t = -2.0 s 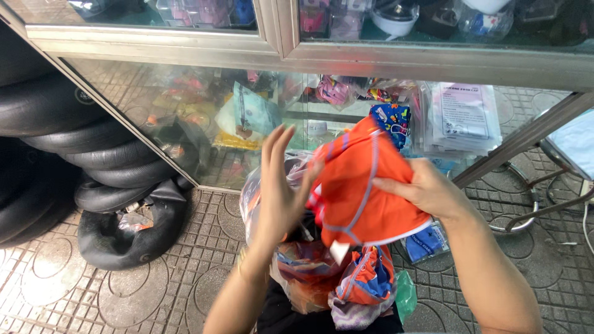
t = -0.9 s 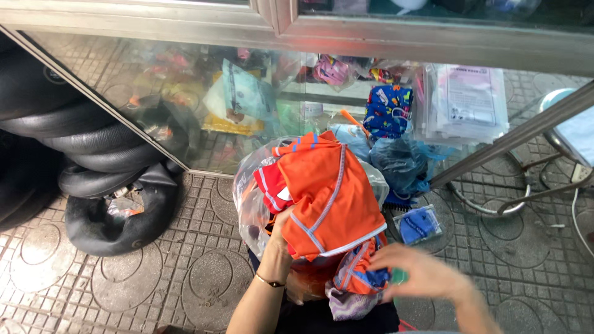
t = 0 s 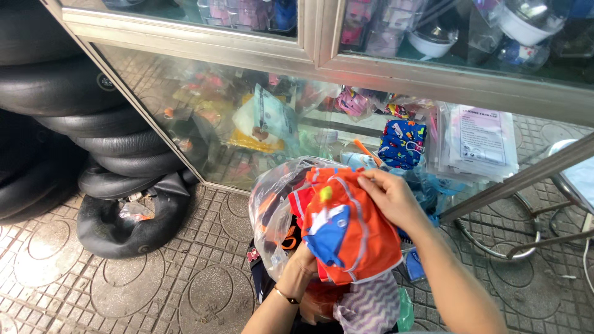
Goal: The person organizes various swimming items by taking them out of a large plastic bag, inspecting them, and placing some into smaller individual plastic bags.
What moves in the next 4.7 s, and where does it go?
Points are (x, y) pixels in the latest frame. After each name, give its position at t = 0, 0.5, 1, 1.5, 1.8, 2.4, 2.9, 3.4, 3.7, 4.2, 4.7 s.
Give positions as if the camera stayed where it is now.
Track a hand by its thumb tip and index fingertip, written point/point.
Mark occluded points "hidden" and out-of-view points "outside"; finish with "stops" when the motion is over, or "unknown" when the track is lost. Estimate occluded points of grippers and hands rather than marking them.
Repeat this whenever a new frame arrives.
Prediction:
orange swim trunks with grey seams: (367, 237) (362, 251) (404, 174) (391, 147) (396, 149) (409, 139) stops
orange swim trunks with blue whale print: (334, 223) (342, 232) (398, 147) (384, 126) (389, 128) stops
neon yellow and navy swim trunks: hidden hidden (364, 215) (364, 215) (364, 215) (364, 215) (347, 205) (364, 225) (382, 214) (336, 204) (334, 218)
large clear plastic bag of swimwear: (283, 212) (283, 212) (283, 212) (283, 212) (283, 212) (322, 203) (319, 206) (321, 208) (304, 206) (309, 214) (309, 214)
left hand: (322, 224)/(336, 219) (325, 228)/(339, 226) (336, 210)/(346, 194) (340, 211)/(348, 198) (348, 219)/(356, 205) (328, 206)/(328, 198) (328, 180)/(331, 160) (345, 229)/(345, 196) (353, 244)/(352, 200) (300, 185)/(311, 190) (300, 186)/(303, 179)
right hand: (359, 180)/(356, 180) (373, 227)/(372, 205) (437, 162)/(429, 151) (407, 130)/(407, 122) (418, 133)/(439, 122) (384, 137)/(397, 120) (345, 219)/(344, 200) (370, 218)/(378, 219) (410, 205)/(404, 197) (391, 185)/(381, 173) (374, 236)/(378, 210)

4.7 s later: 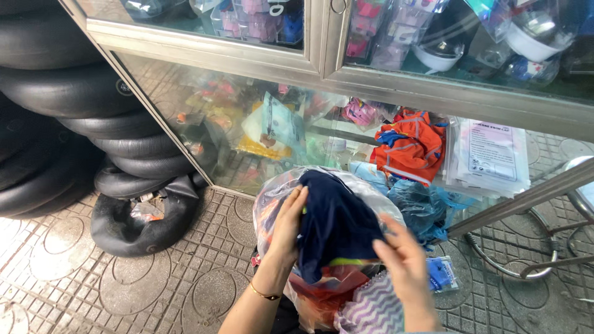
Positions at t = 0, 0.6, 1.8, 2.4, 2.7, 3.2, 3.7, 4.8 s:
neon yellow and navy swim trunks: (336, 225) (373, 224) (408, 242) (360, 193) (388, 182) (375, 192) (363, 218) (413, 141)
large clear plastic bag of swimwear: (288, 213) (288, 213) (288, 213) (288, 213) (288, 213) (288, 213) (288, 213) (327, 206)
left hand: (303, 191)/(306, 185) (357, 253)/(353, 219) (292, 231)/(276, 219) (385, 142)/(359, 101) (369, 194)/(375, 189) (361, 215)/(371, 197) (347, 198)/(360, 198) (348, 189)/(350, 183)
right hand: (375, 245)/(381, 218) (404, 251)/(402, 212) (546, 275)/(535, 240) (392, 134)/(378, 146) (433, 124)/(426, 127) (415, 158)/(410, 167) (385, 217)/(382, 199) (396, 160)/(404, 144)

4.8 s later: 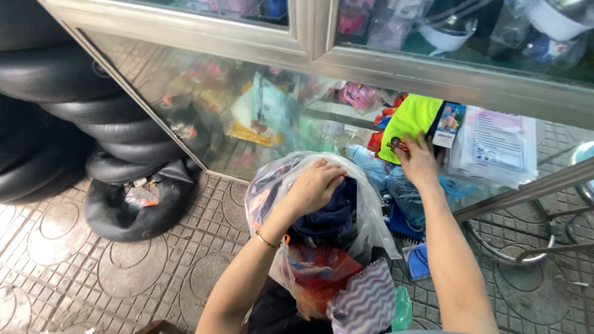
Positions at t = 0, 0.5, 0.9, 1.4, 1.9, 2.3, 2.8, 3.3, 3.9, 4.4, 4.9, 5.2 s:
neon yellow and navy swim trunks: (414, 128) (394, 141) stops
blue and red swimsuit in clear packet: hidden hidden hidden hidden hidden (345, 268) (355, 247) (332, 226) (349, 208) (365, 204) (424, 126) (415, 131)
large clear plastic bag of swimwear: (314, 206) (306, 204) (306, 201) (307, 203) (304, 210) (293, 213) (273, 227) (273, 227) (273, 227) (273, 227) (305, 224) (301, 219)
left hand: (341, 182)/(344, 175) (278, 232)/(276, 229) (262, 246)/(264, 242) (292, 236)/(299, 211) (286, 219)/(288, 209) (293, 233)/(287, 227) (275, 250)/(325, 214) (291, 217)/(299, 209) (334, 235)/(330, 217) (338, 221)/(334, 204) (337, 226)/(339, 209) (334, 232)/(337, 222)
right hand: (395, 149)/(404, 131) (304, 241)/(293, 217) (349, 240)/(331, 234) (313, 300)/(310, 294) (301, 238)/(308, 237) (386, 242)/(374, 235) (404, 203)/(386, 193) (356, 256)/(372, 223) (411, 235)/(390, 213) (379, 228)/(385, 210) (423, 140)/(428, 129) (412, 145)/(415, 138)

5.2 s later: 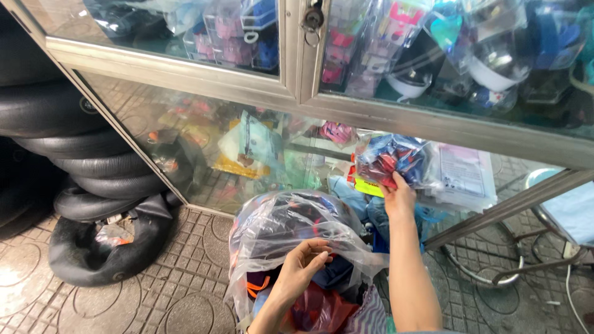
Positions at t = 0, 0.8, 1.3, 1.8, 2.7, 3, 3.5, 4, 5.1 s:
blue and red swimsuit in frosted zip packet: hidden hidden (304, 238) (306, 254) (344, 230) (342, 235) (342, 242) (347, 236) (385, 181)
large clear plastic bag of swimwear: (297, 241) (290, 239) (293, 241) (286, 244) (272, 250) stops
left hand: (325, 256)/(327, 246) (308, 226)/(311, 217) (298, 222)/(302, 217) (304, 224)/(308, 217) (318, 239)/(322, 239) (315, 229)/(316, 217) (315, 217)/(321, 212) (326, 229)/(331, 233) (359, 206)/(348, 181)
right hand: (392, 174)/(394, 168) (380, 185)/(382, 178) (305, 241)/(308, 219) (321, 257)/(319, 239) (374, 249)/(372, 208) (370, 228)/(360, 220) (372, 223)/(370, 217) (396, 220)/(386, 206) (421, 182)/(415, 175)

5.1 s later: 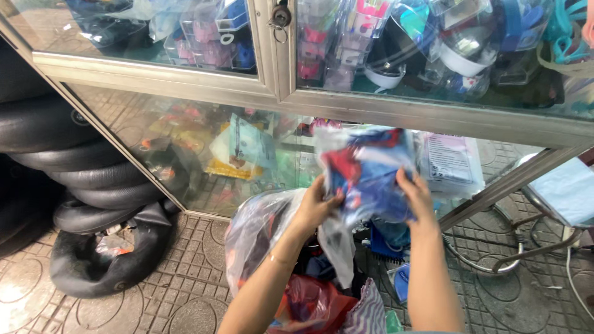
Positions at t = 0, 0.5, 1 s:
blue and red swimsuit in frosted zip packet: (367, 173) (383, 154) (369, 156)
left hand: (343, 198)/(333, 176) (350, 182)/(348, 167) (340, 187)/(343, 171)
right hand: (400, 171)/(395, 166) (405, 139)/(419, 132) (355, 162)/(361, 143)

